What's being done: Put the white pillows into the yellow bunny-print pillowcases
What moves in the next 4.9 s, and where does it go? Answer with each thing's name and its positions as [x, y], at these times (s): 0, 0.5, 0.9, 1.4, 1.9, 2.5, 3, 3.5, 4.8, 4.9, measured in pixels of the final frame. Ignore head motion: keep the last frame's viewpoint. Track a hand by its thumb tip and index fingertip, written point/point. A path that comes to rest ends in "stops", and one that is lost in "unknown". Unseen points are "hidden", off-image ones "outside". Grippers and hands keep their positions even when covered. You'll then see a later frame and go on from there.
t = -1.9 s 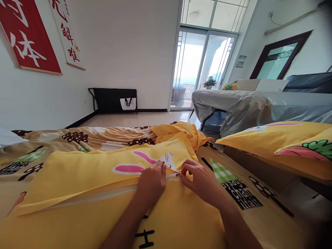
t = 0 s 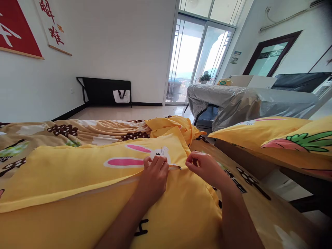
pillow in yellow bunny-print pillowcase: [117, 192] [117, 191] [117, 192] [117, 192] [116, 192] [118, 192] [120, 193] [128, 192] [125, 195] [125, 195]
left hand: [164, 169]/[168, 171] [165, 169]/[168, 170] [164, 169]/[168, 171] [165, 169]/[169, 171] [166, 168]/[168, 170] [156, 168]/[161, 168] [152, 176]/[156, 175] [82, 173]/[78, 183] [20, 195]/[19, 190] [18, 195]/[19, 192]
right hand: [188, 163]/[188, 168] [177, 167]/[181, 168] [179, 169]/[175, 169] [177, 166]/[175, 170] [180, 164]/[179, 170] [174, 166]/[169, 167] [179, 169]/[175, 173] [162, 172]/[158, 162] [143, 195]/[143, 172] [143, 195]/[141, 172]

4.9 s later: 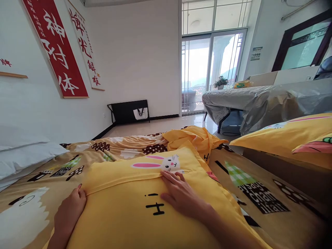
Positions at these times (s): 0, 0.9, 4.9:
pillow in yellow bunny-print pillowcase: [148, 197] [151, 197] [138, 147]
left hand: [83, 189]/[81, 188] [148, 189]/[156, 175] outside/[3, 113]

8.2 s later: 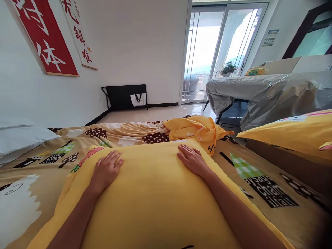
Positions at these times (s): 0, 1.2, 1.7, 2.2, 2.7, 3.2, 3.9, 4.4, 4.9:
left hand: [120, 160]/[120, 154] [62, 228]/[71, 204] [151, 188]/[151, 169] [155, 208]/[157, 181] [156, 217]/[160, 202] [139, 210]/[140, 208] [80, 239]/[78, 231] unknown
right hand: [179, 153]/[178, 147] [224, 184]/[218, 172] [156, 185]/[154, 166] [159, 205]/[154, 180] [164, 225]/[157, 211] [176, 199]/[174, 201] [200, 206]/[196, 203] [227, 221]/[223, 215] [258, 212]/[258, 214]

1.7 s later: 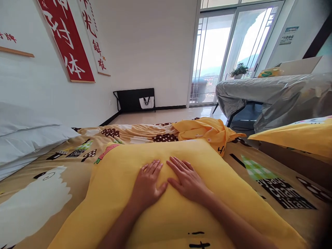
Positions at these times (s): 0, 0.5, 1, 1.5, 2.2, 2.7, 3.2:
left hand: [165, 179]/[164, 163] [169, 195]/[170, 173] [170, 203]/[173, 191] [155, 196]/[156, 195] [106, 216]/[104, 211] unknown
right hand: [169, 177]/[166, 161] [173, 194]/[168, 171] [177, 209]/[171, 198] [188, 189]/[186, 191] [210, 197]/[206, 194] [237, 212]/[233, 207] [270, 209]/[270, 212]

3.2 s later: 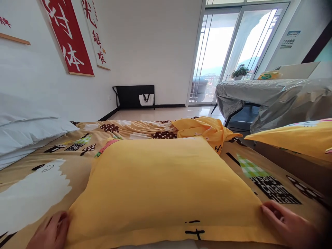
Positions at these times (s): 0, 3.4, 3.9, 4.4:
pillow in yellow bunny-print pillowcase: [162, 185] [158, 179] [149, 173] [169, 168]
right hand: [260, 205]/[260, 207] [195, 143]/[198, 145] [229, 112]/[223, 118] [302, 94]/[279, 105]

